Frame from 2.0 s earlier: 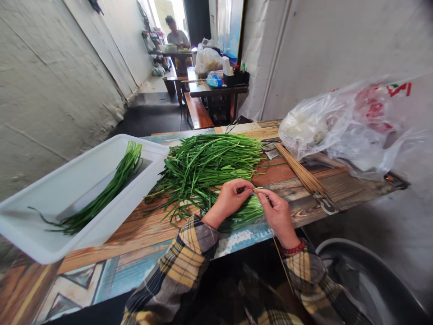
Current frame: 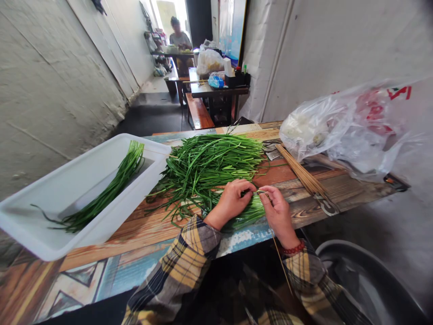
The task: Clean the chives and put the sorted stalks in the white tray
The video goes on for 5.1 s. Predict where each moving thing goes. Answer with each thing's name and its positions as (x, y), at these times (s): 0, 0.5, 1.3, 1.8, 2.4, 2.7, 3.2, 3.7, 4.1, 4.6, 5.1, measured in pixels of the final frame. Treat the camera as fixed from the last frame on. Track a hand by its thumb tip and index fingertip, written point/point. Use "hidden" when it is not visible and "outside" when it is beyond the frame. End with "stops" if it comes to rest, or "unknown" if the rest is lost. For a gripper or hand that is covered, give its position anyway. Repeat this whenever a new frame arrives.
single chive stalk: hidden hidden hidden hidden hidden (242, 182) (252, 188) stops
left hand: (251, 193)/(257, 195) (255, 193)/(259, 196) (235, 179)/(239, 179) (226, 178)/(228, 178) (231, 179)/(231, 182) (239, 183)/(242, 184) (251, 189)/(254, 190) (253, 190)/(257, 192) stops
right hand: (261, 195)/(260, 191) (273, 193)/(261, 192) (261, 195)/(259, 199) stops

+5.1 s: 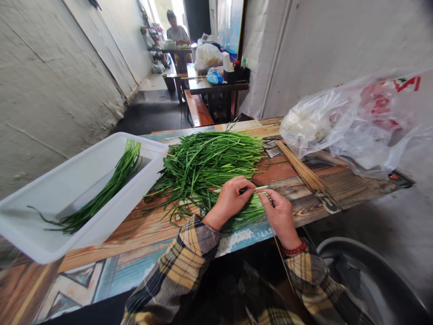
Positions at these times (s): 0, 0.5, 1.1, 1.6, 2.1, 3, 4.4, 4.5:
right hand: (261, 195)/(256, 193) (261, 194)/(262, 184) (258, 195)/(259, 192) (259, 196)/(255, 193) (260, 196)/(256, 191) (259, 196)/(258, 189) (262, 193)/(259, 196) (262, 193)/(260, 196)

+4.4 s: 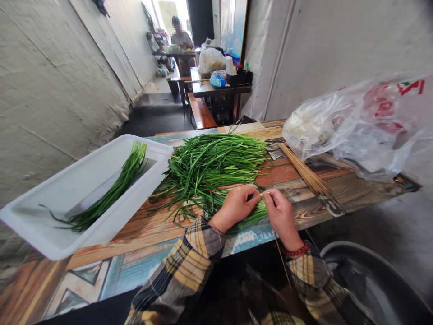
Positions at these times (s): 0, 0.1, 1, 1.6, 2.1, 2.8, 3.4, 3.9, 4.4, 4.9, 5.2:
bunch of aligned chives: (253, 215) (254, 214) (244, 208) (249, 211) (250, 213) (250, 212) (250, 212) (250, 213) (250, 213) (245, 210) (244, 208)
left hand: (260, 198)/(259, 201) (260, 198)/(260, 202) (235, 182)/(236, 183) (252, 189)/(256, 190) (255, 190)/(259, 190) (255, 191)/(259, 194) (255, 191)/(259, 196) (255, 192)/(259, 196) (255, 192)/(260, 195) (233, 173)/(237, 173) (234, 181)/(236, 180)
right hand: (265, 195)/(262, 197) (265, 195)/(263, 198) (264, 195)/(261, 195) (264, 196)/(259, 192) (264, 196)/(259, 194) (263, 196)/(259, 195) (263, 196)/(259, 195) (263, 196)/(264, 188) (263, 197)/(264, 191) (263, 197)/(264, 195) (263, 197)/(262, 192)

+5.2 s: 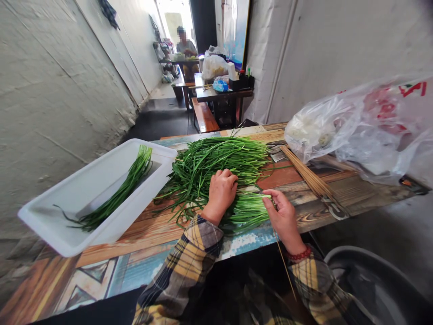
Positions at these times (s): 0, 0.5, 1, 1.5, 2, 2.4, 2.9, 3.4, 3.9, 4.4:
left hand: (236, 183)/(237, 182) (234, 181)/(235, 184) (253, 188)/(255, 189) (256, 190)/(260, 193) (256, 192)/(260, 192) (256, 191)/(261, 195) stops

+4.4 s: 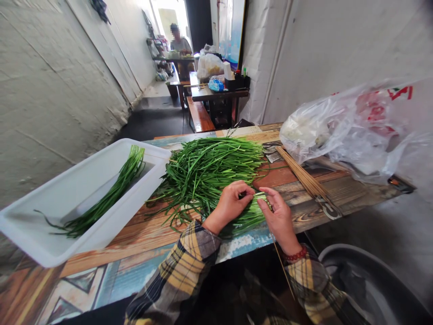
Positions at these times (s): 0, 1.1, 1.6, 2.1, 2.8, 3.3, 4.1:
bunch of aligned chives: (248, 216) (243, 213) (211, 203) (193, 214) (196, 206) (202, 206) (209, 207)
bamboo skewer: (277, 253) (274, 223) (266, 174) (226, 174) (216, 168) (221, 169) (228, 171)
left hand: (252, 195)/(255, 198) (255, 193)/(253, 196) (195, 175)/(196, 172) (164, 191)/(185, 196) (200, 182)/(211, 167) (212, 178)/(217, 169) (208, 175)/(214, 173)
right hand: (260, 200)/(260, 189) (255, 191)/(251, 186) (236, 182)/(223, 163) (220, 178)/(221, 183) (219, 171)/(221, 178) (227, 173)/(227, 180) (233, 175)/(235, 185)

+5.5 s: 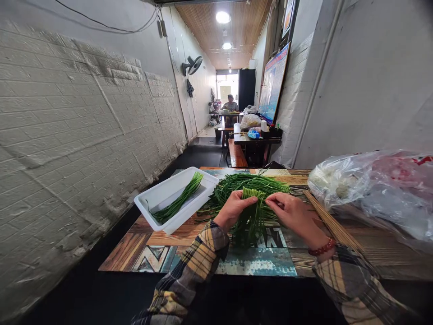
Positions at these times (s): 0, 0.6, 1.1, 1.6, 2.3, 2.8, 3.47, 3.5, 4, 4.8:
bunch of aligned chives: (250, 218) (252, 218) (254, 219) (254, 217) (254, 213) (259, 214) (262, 210) (262, 210) (259, 228) (256, 232)
bamboo skewer: (265, 200) (266, 201) (269, 201) (270, 201) (271, 201) (276, 214) (280, 252) (279, 252) (290, 276) (293, 275)
left hand: (259, 200)/(260, 199) (264, 204)/(262, 201) (256, 200)/(256, 202) (251, 198)/(252, 200) (261, 205)/(261, 204) (267, 210)/(265, 207) (247, 206)/(257, 193) (247, 207)/(257, 194) (248, 231)/(258, 216) (252, 208)/(254, 206)
right hand: (268, 200)/(267, 205) (269, 203)/(268, 210) (271, 204)/(270, 210) (274, 205)/(272, 211) (276, 201)/(271, 203) (271, 193)/(268, 196) (284, 203)/(277, 200) (284, 204)/(277, 201) (281, 220)/(277, 224) (278, 222)/(275, 226)

